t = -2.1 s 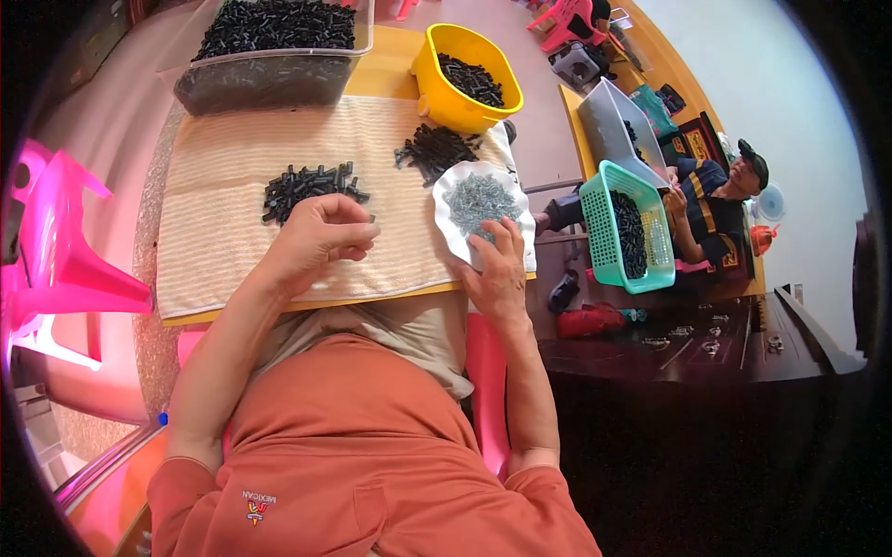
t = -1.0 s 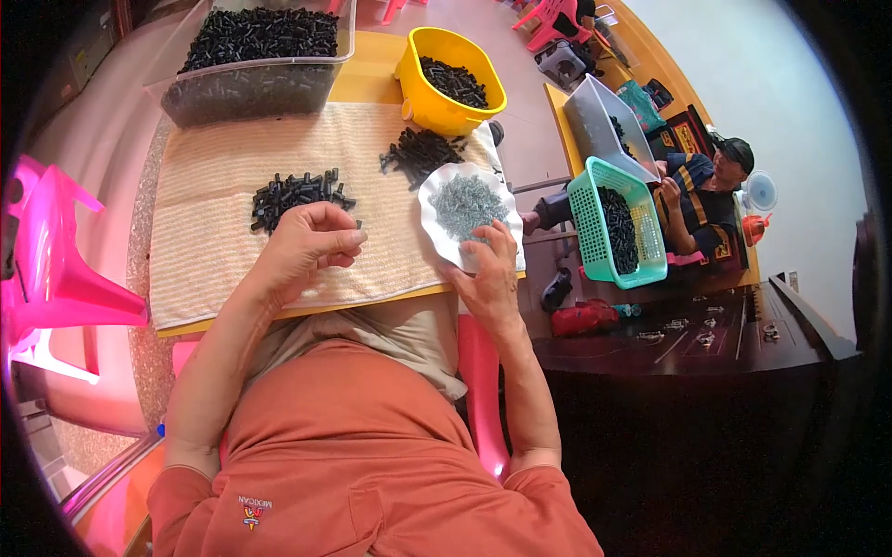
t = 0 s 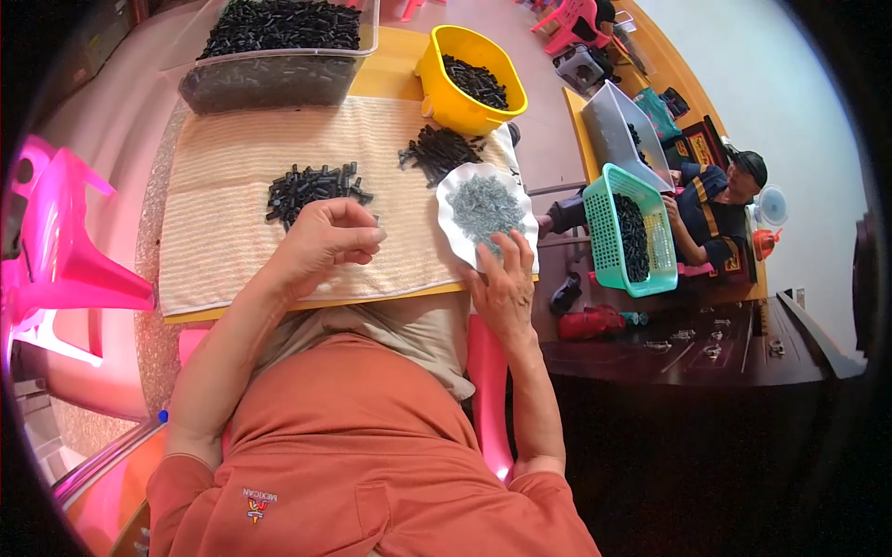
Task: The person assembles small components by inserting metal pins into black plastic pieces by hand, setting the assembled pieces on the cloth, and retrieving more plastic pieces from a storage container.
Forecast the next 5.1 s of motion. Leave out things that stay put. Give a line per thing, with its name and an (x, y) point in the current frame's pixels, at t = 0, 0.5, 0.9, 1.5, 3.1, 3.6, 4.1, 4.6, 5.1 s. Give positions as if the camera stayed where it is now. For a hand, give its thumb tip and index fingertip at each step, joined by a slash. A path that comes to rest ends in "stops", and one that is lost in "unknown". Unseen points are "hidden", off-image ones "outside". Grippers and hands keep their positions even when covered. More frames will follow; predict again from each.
small metal pin: hidden hidden hidden hidden hidden (440, 260) (413, 267) (397, 274) (354, 219)
left hand: (380, 233)/(372, 230) (379, 234)/(373, 232) (380, 234)/(373, 231) (381, 236)/(375, 233) (385, 238)/(380, 233) (400, 254)/(395, 241) (409, 277)/(405, 267) (392, 281)/(389, 273) (345, 220)/(340, 214)
right hand: (474, 270)/(483, 249) (473, 272)/(481, 255) (481, 273)/(481, 255) (486, 276)/(480, 262) (495, 246)/(499, 244) (451, 253)/(451, 254) (422, 267)/(422, 272) (401, 279)/(398, 265) (396, 226)/(395, 214)

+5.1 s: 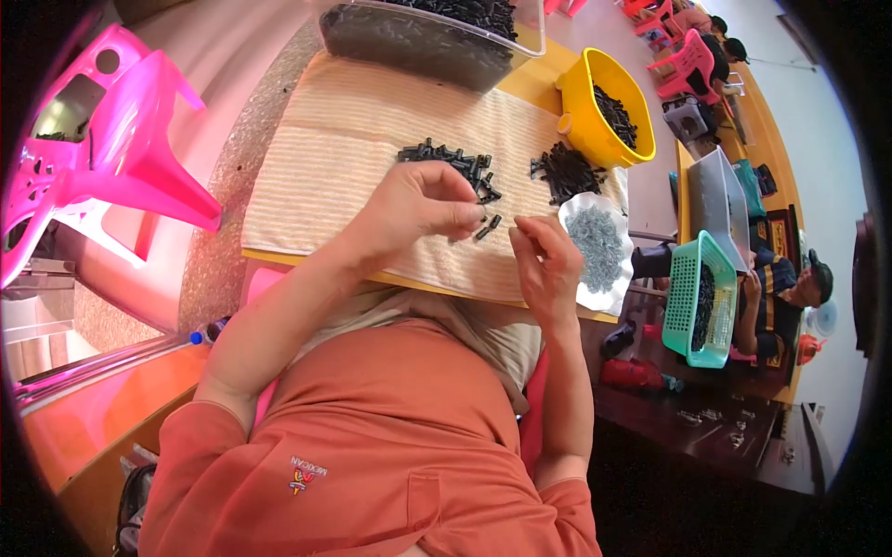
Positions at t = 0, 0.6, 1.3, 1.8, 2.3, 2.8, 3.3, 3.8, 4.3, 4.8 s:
small black plastic piece: hidden hidden hidden hidden hidden hidden hidden hidden (486, 176) (510, 177)
left hand: (478, 213)/(472, 205) (465, 190)/(457, 184) (465, 187)/(457, 184) (464, 184)/(457, 180) (463, 180)/(455, 178) (455, 174)/(448, 170) (455, 173)/(448, 170) (453, 169)/(443, 167) (452, 168)/(444, 166) (457, 175)/(449, 173)
right hand: (517, 233)/(519, 221) (486, 219)/(488, 201) (498, 227)/(498, 204) (469, 235)/(470, 216) (471, 245)/(467, 223) (456, 231)/(447, 207) (445, 226)/(441, 212) (433, 222)/(435, 211) (484, 194)/(485, 185) (494, 179)/(497, 173)

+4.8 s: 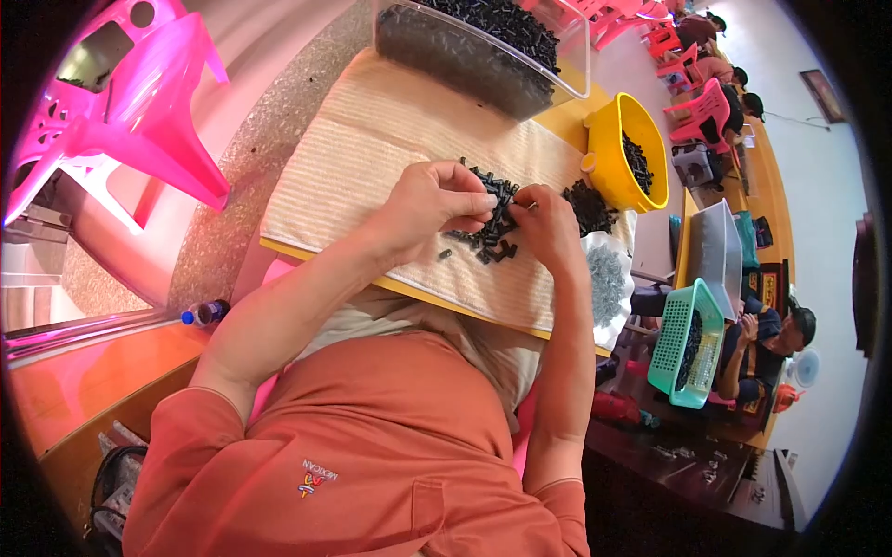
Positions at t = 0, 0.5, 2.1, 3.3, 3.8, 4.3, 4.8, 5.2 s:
small black plastic piece: (531, 206) (526, 214) (512, 229) (516, 228) (518, 227) (514, 229) (513, 233) (509, 239)
left hand: (490, 199)/(482, 196) (492, 210)/(485, 205) (502, 232)/(496, 226) (502, 228)/(499, 224) (504, 233)/(501, 225) (506, 237)/(502, 225) stops
right hand: (516, 206)/(519, 200) (528, 221)/(530, 210) (528, 228)/(518, 222) (528, 233)/(517, 221) (535, 235)/(522, 225) (527, 236)/(517, 224) (523, 239)/(516, 226) (519, 244)/(512, 236)

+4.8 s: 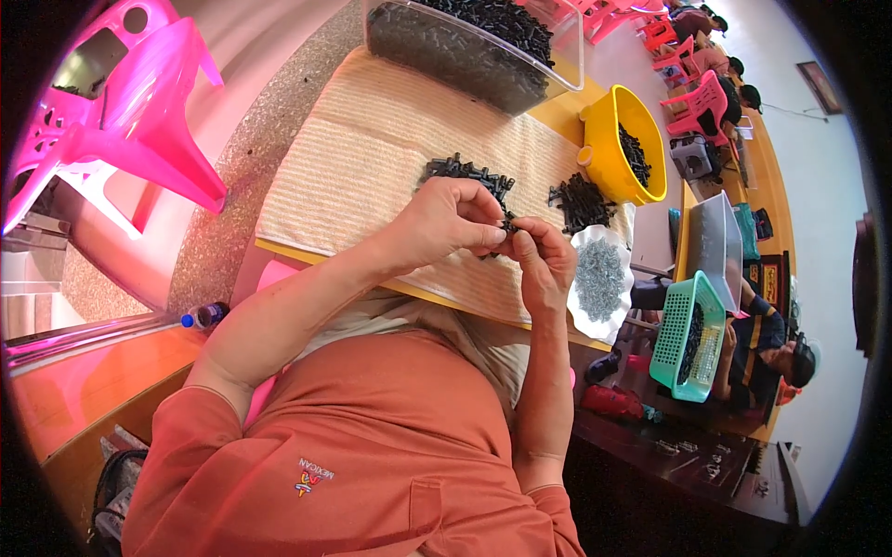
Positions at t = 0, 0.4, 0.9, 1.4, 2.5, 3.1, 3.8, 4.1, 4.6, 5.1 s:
small black plastic piece: (509, 228) (505, 235) (502, 260) (496, 266) (505, 232) (500, 235) (499, 234) (502, 232) (514, 240) hidden
left hand: (500, 236)/(498, 223) (499, 238)/(498, 221) (498, 264)/(501, 240) (494, 273)/(496, 247) (502, 239)/(496, 217) (501, 248)/(496, 229) (501, 249)/(497, 230) (502, 246)/(496, 229) (503, 242)/(494, 231) (486, 194)/(477, 192)
right hand: (519, 234)/(512, 221) (515, 239)/(508, 232) (506, 263)/(504, 255) (503, 270)/(499, 263) (493, 256)/(513, 222) (491, 250)/(512, 231) (489, 252)/(509, 232) (492, 251)/(511, 230) (500, 251)/(519, 228) (655, 164)/(670, 153)

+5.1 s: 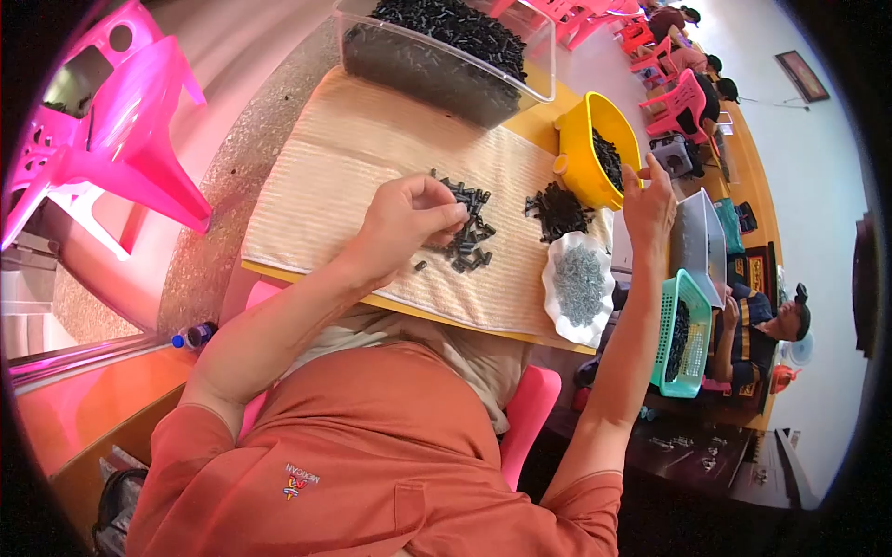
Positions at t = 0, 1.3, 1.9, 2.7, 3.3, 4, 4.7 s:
left hand: (461, 208)/(453, 207) (475, 243)/(469, 232) (475, 243)/(469, 232) (471, 239)/(474, 237) (466, 235)/(465, 230) (468, 238)/(465, 234) (471, 242)/(468, 238)
right hand: (630, 168)/(645, 155) (471, 255)/(479, 234) (470, 256)/(482, 242) (535, 289)/(543, 279) (564, 317)/(582, 301) (541, 320)/(564, 299) (540, 311)/(558, 295)

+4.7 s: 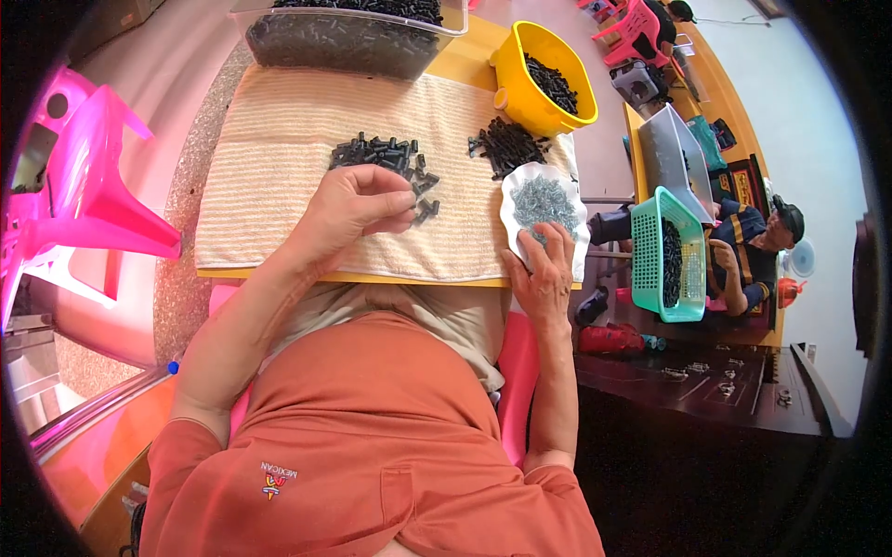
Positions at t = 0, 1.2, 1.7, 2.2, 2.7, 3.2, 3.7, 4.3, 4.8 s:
small metal pin: hidden hidden hidden (546, 265) (561, 261) (524, 229) (448, 231) stops
right hand: (511, 254)/(526, 234) (514, 255)/(522, 249) (518, 254)/(523, 249) (536, 246)/(539, 243) (551, 241)/(555, 237) (528, 233)/(531, 230) (459, 233)/(456, 232) (452, 234)/(450, 233) (461, 234)/(453, 230)

